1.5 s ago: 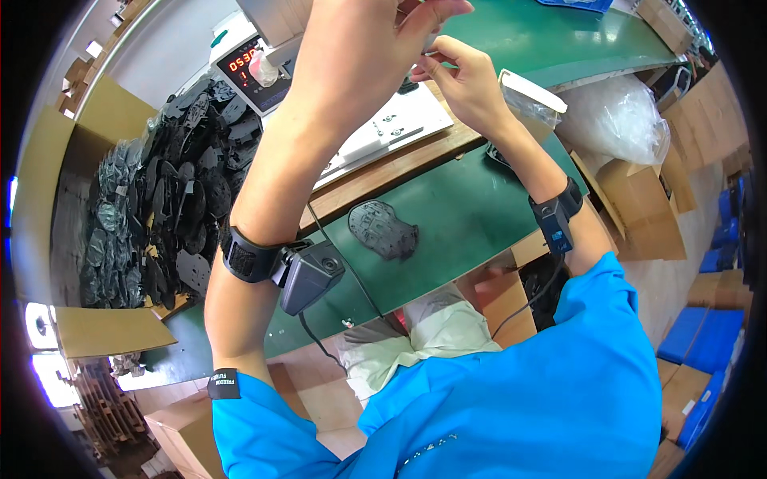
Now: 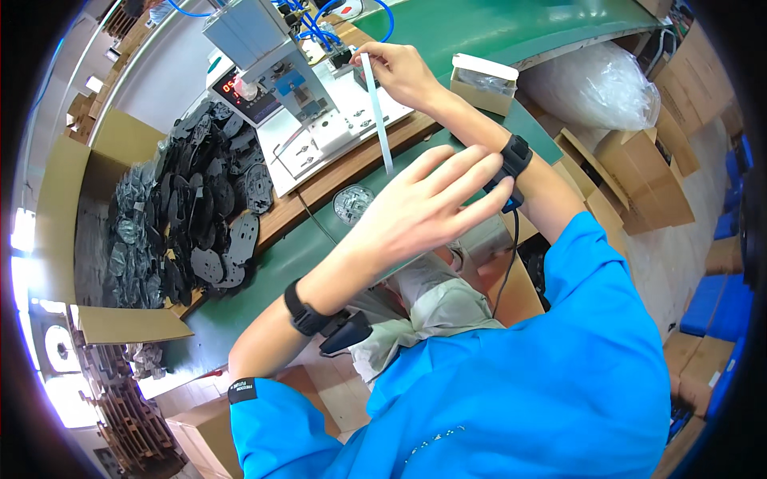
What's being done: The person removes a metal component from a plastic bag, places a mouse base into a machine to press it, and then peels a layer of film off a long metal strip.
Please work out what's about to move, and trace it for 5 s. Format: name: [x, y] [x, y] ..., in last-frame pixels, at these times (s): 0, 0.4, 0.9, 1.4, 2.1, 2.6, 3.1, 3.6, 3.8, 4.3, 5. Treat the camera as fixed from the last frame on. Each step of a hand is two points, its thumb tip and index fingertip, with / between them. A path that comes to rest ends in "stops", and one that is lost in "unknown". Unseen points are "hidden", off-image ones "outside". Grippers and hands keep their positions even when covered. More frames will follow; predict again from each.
long thin metal strip: [378, 114] [367, 125] [370, 130] [373, 150] [381, 148] [388, 151] [361, 237] [304, 298] [308, 272] [185, 301] hidden
left hand: [464, 207]/[508, 183] [489, 212]/[528, 188] [489, 207]/[519, 178] [499, 211]/[516, 185] [495, 221]/[521, 193] [403, 191]/[384, 162] [341, 291]/[346, 269] [260, 332]/[279, 313] [262, 276]/[274, 265] [105, 291]/[100, 252] unknown
right hand: [367, 58]/[356, 58] [356, 74]/[346, 71] [366, 89]/[357, 84] [371, 115]/[360, 108] [380, 110]/[364, 100] [390, 115]/[379, 106] [444, 176]/[417, 158] [419, 278]/[378, 275] [397, 293]/[378, 287] [321, 344]/[321, 341] [37, 273]/[39, 257]

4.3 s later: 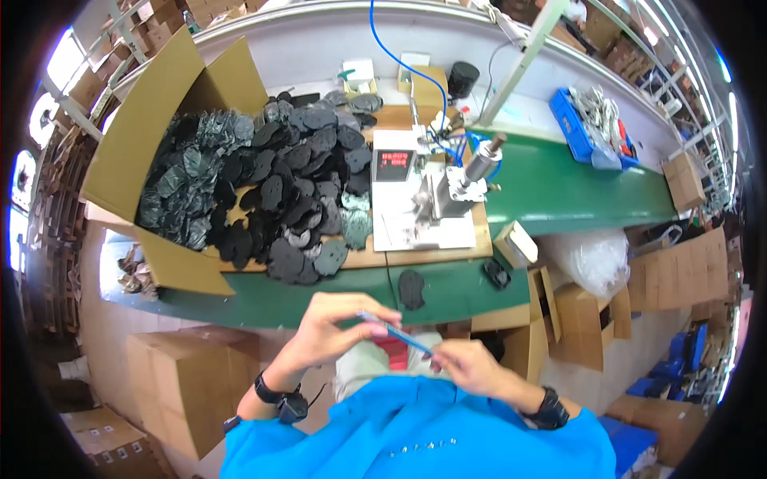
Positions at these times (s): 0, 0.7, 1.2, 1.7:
long thin metal strip: [398, 334] [328, 305] [450, 8] [495, 66]
left hand: [386, 330]/[397, 315] [287, 313]/[270, 270] outside [506, 33]/[506, 24]
right hand: [435, 360]/[430, 359] [404, 337]/[395, 325] [447, 101]/[440, 87] [479, 114]/[473, 108]

